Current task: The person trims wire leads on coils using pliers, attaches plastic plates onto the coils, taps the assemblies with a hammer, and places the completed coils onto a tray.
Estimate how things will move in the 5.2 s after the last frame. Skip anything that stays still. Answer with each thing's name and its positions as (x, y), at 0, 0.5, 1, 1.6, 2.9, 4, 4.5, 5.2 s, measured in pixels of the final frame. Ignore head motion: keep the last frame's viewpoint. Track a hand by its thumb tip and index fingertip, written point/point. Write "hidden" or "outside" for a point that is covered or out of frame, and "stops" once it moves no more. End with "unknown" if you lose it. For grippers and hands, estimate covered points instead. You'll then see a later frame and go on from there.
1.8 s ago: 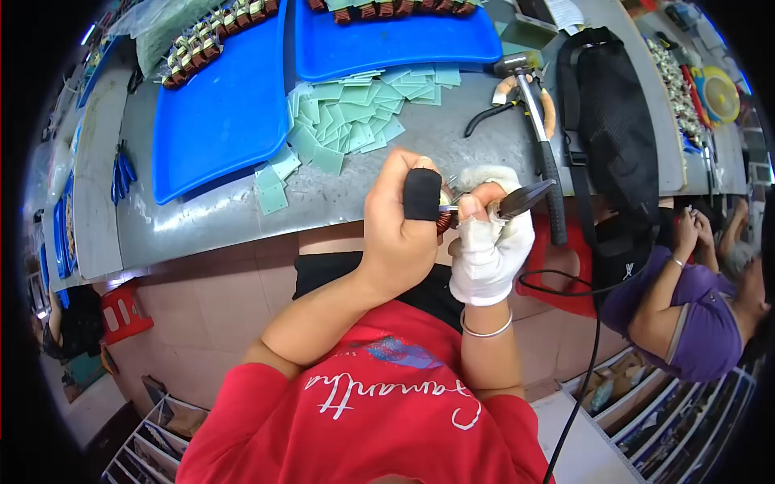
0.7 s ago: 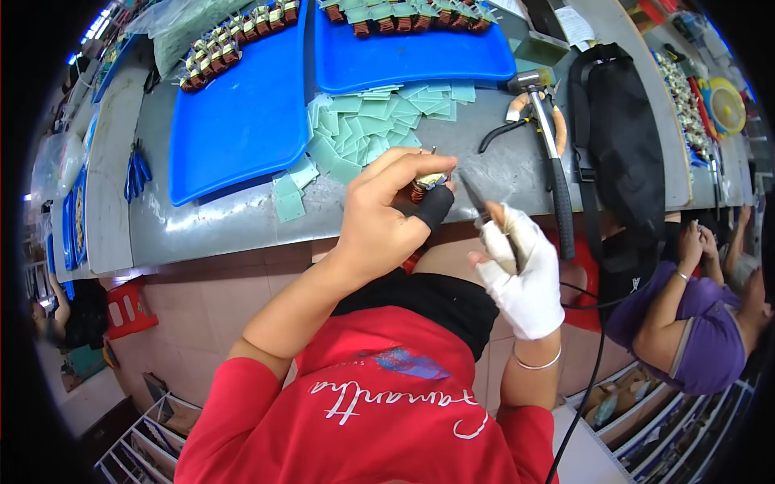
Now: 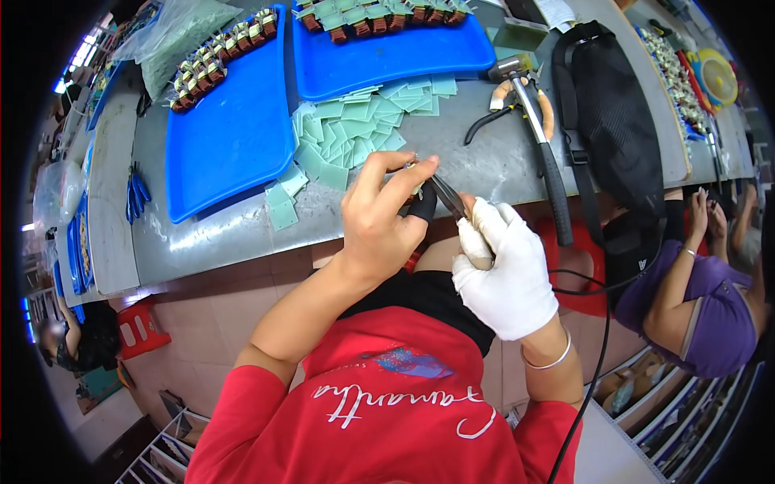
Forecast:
copper wire coil: (414, 191) (409, 188) (422, 184) (417, 175) (415, 200) (428, 192) (439, 184) (429, 185)
needle-nose pliers with taped handles: (461, 212) (461, 209) (456, 213) (439, 215) (471, 219) (457, 222) (458, 225) (490, 210)
left hand: (409, 195)/(432, 161) (418, 191)/(430, 163) (431, 196)/(439, 157) (400, 200)/(431, 150) (431, 216)/(435, 174) (436, 206)/(444, 168) (437, 195)/(448, 162) (438, 207)/(446, 150)
right hand: (462, 256)/(465, 199) (470, 235)/(467, 192) (467, 250)/(464, 197) (452, 261)/(451, 203) (485, 254)/(472, 207) (457, 271)/(465, 210) (452, 269)/(461, 214) (489, 251)/(491, 203)

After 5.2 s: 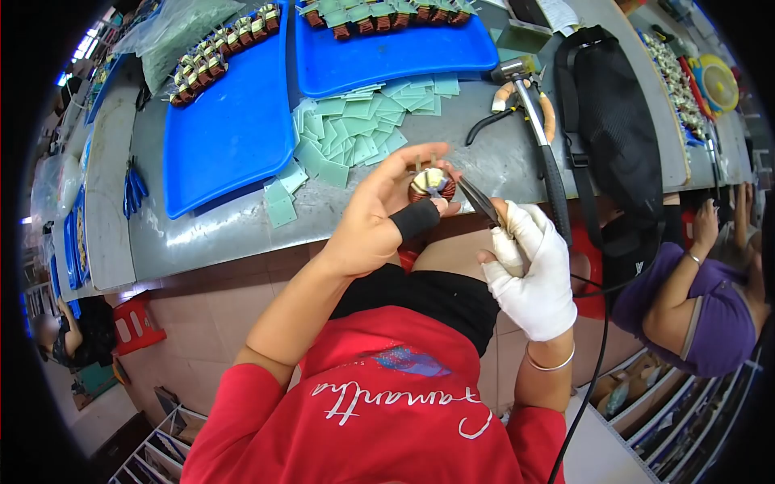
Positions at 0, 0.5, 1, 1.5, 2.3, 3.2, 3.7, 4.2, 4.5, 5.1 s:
copper wire coil: (431, 185) (437, 191) (431, 201) (428, 208) (454, 200) (475, 192) (468, 210) (473, 213) (467, 215) (461, 216)
needle-nose pliers with taped handles: (492, 212) (475, 214) (480, 217) (474, 219) (502, 184) (516, 168) (518, 188) (518, 181) (510, 195) (496, 193)
green plastic plate: (333, 175) (333, 175) (333, 175) (333, 175) (333, 175) (357, 178) (427, 175) (431, 186) (436, 197) (431, 204)
left hand: (441, 207)/(449, 150) (447, 220)/(442, 153) (455, 229)/(451, 177) (452, 234)/(445, 187) (443, 206)/(434, 164) (343, 192)/(336, 182) (414, 185)/(423, 153) (420, 206)/(425, 165) (425, 219)/(435, 172) (420, 223)/(432, 180)
right hand: (489, 252)/(492, 204) (476, 252)/(479, 207) (486, 255)/(487, 208) (486, 252)/(481, 210) (453, 223)/(469, 189) (481, 193)/(480, 173) (458, 217)/(482, 188) (464, 214)/(483, 194) (452, 219)/(474, 196) (447, 225)/(464, 201)

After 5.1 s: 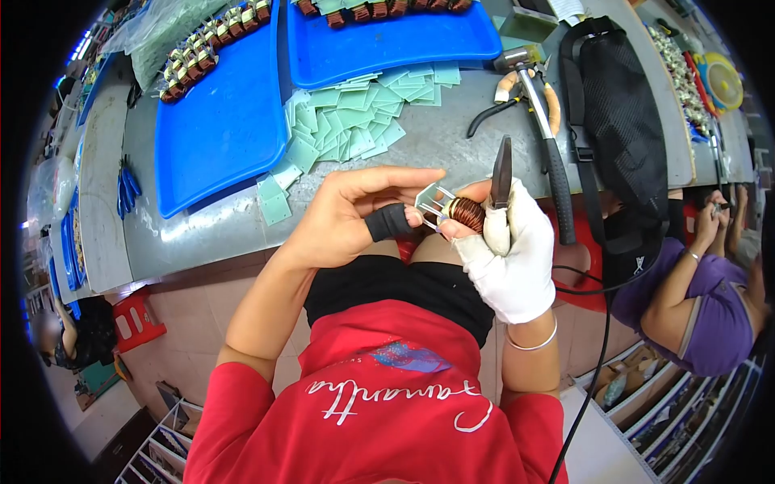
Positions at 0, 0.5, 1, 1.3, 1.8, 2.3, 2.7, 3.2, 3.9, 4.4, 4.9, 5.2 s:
copper wire coil: (463, 215) (459, 217) (456, 197) (446, 194) (444, 197) (442, 198) (445, 196) (449, 195) (457, 196) (457, 203) (461, 186) (458, 171)
needle-nose pliers with taped handles: (500, 191) (493, 191) (490, 164) (481, 166) (476, 163) (469, 163) (480, 172) (482, 195) (494, 194) (489, 194) (504, 178) (514, 163)
green plastic plate: (431, 202) (426, 206) (416, 192) (414, 194) (415, 197) (414, 203) (417, 194) (418, 195) (429, 197) (425, 199) (427, 181) (431, 165)
left hand: (419, 222)/(432, 176) (419, 227)/(433, 183) (415, 225)/(428, 160) (413, 231)/(425, 166) (425, 240)/(429, 173) (422, 241)/(429, 176) (421, 226)/(429, 167) (425, 225)/(433, 169) (435, 223)/(441, 173) (432, 228)/(438, 175) (441, 214)/(439, 157) (431, 219)/(443, 147)
right hand: (448, 225)/(467, 199) (443, 230)/(459, 203) (444, 203)/(456, 185) (435, 195)/(454, 176) (432, 196)/(447, 182) (431, 198)/(445, 182) (434, 205)/(445, 179) (438, 214)/(444, 205) (448, 210)/(450, 194) (440, 215)/(444, 200) (451, 202)/(458, 167) (464, 178)/(470, 148)

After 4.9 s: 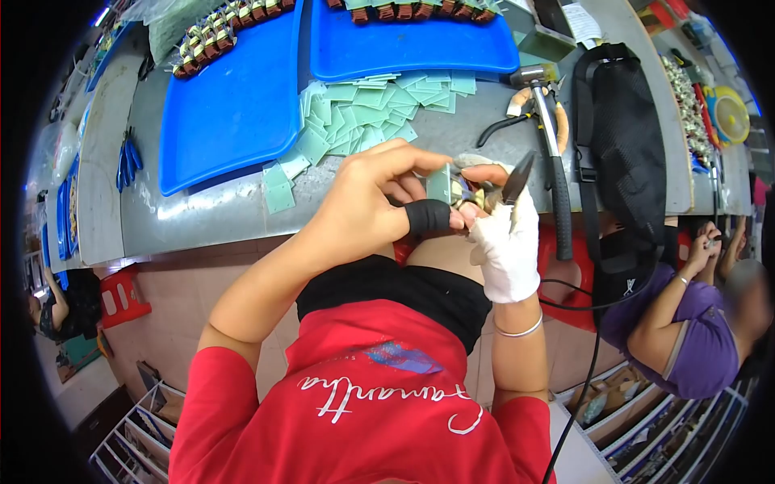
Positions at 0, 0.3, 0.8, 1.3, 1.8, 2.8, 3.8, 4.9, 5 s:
copper wire coil: (470, 194) (468, 179) (463, 194) (468, 211) (465, 204) (470, 201) (403, 153) (413, 160) (412, 163)
needle-nose pliers with taped handles: (512, 190) (522, 176) (511, 179) (501, 179) (497, 176) (491, 200) (459, 184) (453, 200) (469, 201)
green plastic plate: (438, 185) (443, 170) (440, 189) (443, 202) (440, 194) (435, 187) (407, 134) (411, 133) (414, 136)
left hand: (448, 219)/(451, 163) (437, 223)/(456, 154) (431, 222)/(455, 166) (436, 226)/(463, 179) (437, 225)/(454, 172) (437, 219)/(441, 173) (427, 163)/(425, 116) (429, 175)/(401, 118) (426, 178)/(404, 117)
right hand: (459, 208)/(469, 175) (473, 186)/(482, 158) (466, 191)/(468, 170) (464, 196)/(464, 190) (451, 198)/(455, 187) (447, 204)/(451, 173) (460, 234)/(472, 178) (457, 247)/(462, 188) (477, 241)/(478, 187)

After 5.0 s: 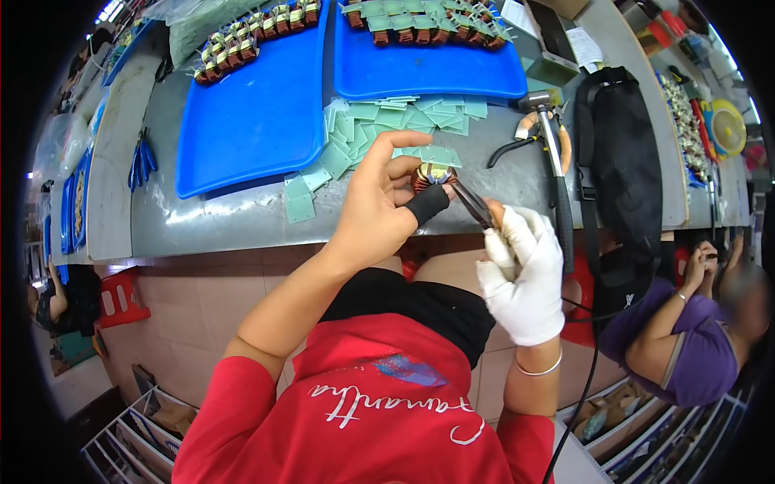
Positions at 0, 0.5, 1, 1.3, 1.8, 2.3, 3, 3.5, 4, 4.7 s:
copper wire coil: (432, 180) (444, 210) (446, 214) (433, 194) (440, 202) (442, 230) (432, 200) (435, 207) (449, 215) (445, 213)
needle-nose pliers with taped handles: (483, 217) (489, 224) (485, 221) (483, 216) (491, 225) (491, 243) (481, 223) (477, 224) (500, 230) (501, 233)
green plastic plate: (435, 156) (465, 199) (463, 197) (443, 168) (439, 177) (460, 216) (451, 182) (452, 191) (459, 198) (451, 194)
left hand: (445, 195)/(426, 138) (461, 229)/(465, 181) (463, 240)/(465, 182) (451, 218)/(436, 140) (449, 214)/(446, 166) (450, 236)/(463, 203) (451, 206)/(456, 172) (441, 212)/(457, 177) (465, 229)/(472, 189) (454, 222)/(463, 184)
right hand: (490, 253)/(492, 204) (506, 260)/(494, 215) (504, 242)/(491, 209) (496, 249)/(490, 208) (497, 259)/(494, 218) (503, 267)/(488, 234) (478, 266)/(489, 218) (480, 260)/(489, 214) (515, 258)/(502, 221) (513, 268)/(501, 223)

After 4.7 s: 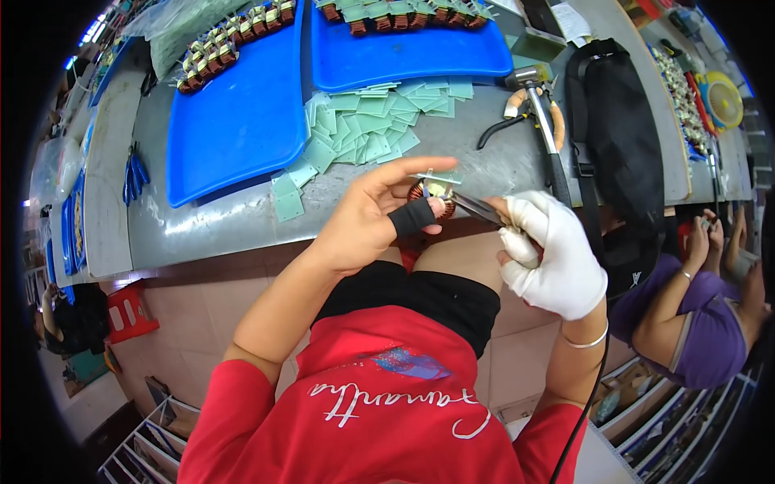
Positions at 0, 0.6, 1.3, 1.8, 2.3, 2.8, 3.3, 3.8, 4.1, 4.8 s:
copper wire coil: (432, 198) (426, 208) (436, 214) (432, 205) (427, 197) (427, 206) (432, 206) (428, 203) (426, 199) (433, 214)
green plastic plate: (437, 178) (445, 191) (449, 200) (446, 195) (437, 184) (447, 201) (452, 201) (445, 197) (440, 189) (450, 207)
left hand: (442, 207)/(449, 167) (437, 211)/(445, 171) (446, 214)/(452, 181) (441, 204)/(444, 176) (434, 200)/(444, 169) (441, 214)/(451, 182) (445, 217)/(454, 189) (448, 214)/(448, 187) (459, 214)/(442, 175) (465, 226)/(453, 203)
right hand: (509, 252)/(492, 204) (513, 251)/(501, 207) (519, 245)/(514, 218) (509, 244)/(498, 212) (515, 240)/(514, 197) (504, 259)/(487, 212) (500, 256)/(481, 210) (508, 235)/(490, 203) (504, 236)/(497, 196) (508, 236)/(497, 203)

